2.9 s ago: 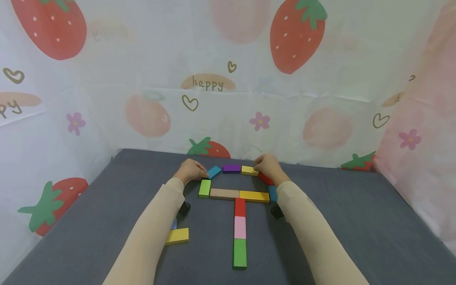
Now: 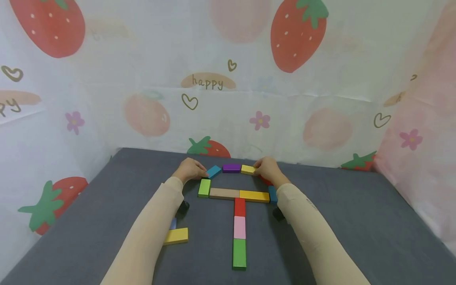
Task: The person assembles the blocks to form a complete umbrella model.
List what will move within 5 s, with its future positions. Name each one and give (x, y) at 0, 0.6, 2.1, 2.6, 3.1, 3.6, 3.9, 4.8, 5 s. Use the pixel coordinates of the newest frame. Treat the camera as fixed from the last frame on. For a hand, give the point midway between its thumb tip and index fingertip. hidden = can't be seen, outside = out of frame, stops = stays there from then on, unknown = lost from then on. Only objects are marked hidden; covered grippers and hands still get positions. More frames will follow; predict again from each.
right hand: (249, 168) (250, 170) (259, 175) (249, 167) (248, 168) (254, 161) (264, 165) (263, 174) (263, 175)

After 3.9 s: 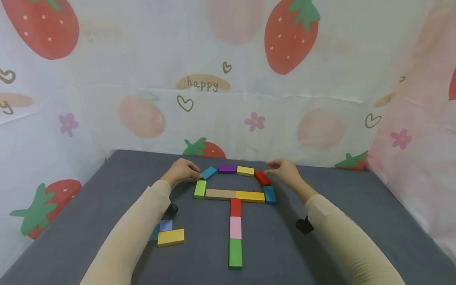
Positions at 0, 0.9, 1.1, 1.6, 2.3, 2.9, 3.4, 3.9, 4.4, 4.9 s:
right hand: (260, 166) (259, 174) (258, 175) (265, 183) (265, 187) (264, 176) (258, 173) stops

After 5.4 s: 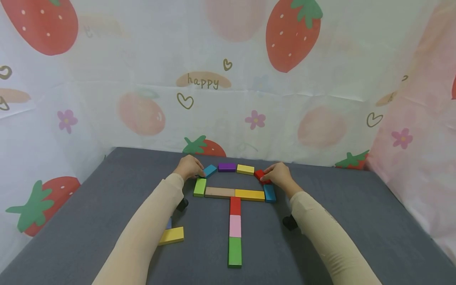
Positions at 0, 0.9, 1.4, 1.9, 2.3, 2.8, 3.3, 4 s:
right hand: (257, 174) (258, 174) (258, 174) (253, 167) (248, 165) stops

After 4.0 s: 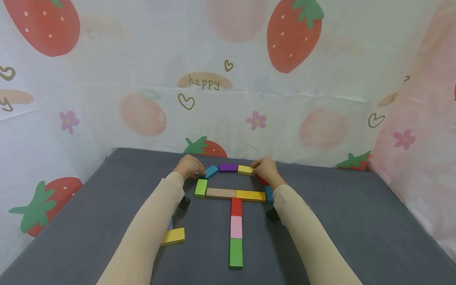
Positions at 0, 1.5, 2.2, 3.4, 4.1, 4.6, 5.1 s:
left hand: (205, 168) (221, 165) (222, 165) (222, 166) (211, 159) (188, 176) (182, 200)
right hand: (247, 168) (257, 173) (257, 173) (258, 173) (264, 170) (269, 187) (270, 208)

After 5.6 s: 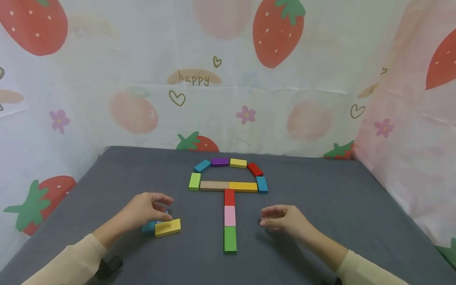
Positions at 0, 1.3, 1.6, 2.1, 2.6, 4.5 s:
yellow rectangular block: (168, 228) (169, 229) (178, 242) (199, 270) (215, 274) (222, 271)
left hand: (175, 208) (174, 225) (182, 237) (201, 260) (213, 262) (220, 257)
right hand: (255, 212) (244, 228) (241, 233) (238, 246) (232, 259) (231, 256)

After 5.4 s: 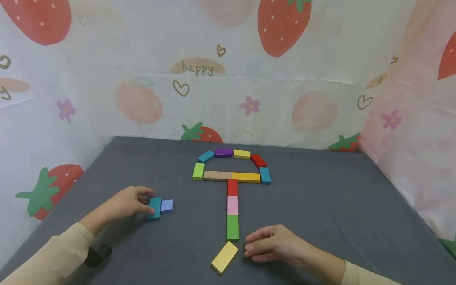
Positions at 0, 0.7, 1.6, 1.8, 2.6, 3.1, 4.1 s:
teal rectangular block: (154, 209) (171, 237) (199, 244) (201, 245) stops
left hand: (158, 198) (173, 228) (196, 234) (197, 234) (199, 236) (200, 237) (168, 200)
right hand: (242, 236) (237, 244) (228, 241) (227, 243) (227, 243) (227, 243) (239, 230)

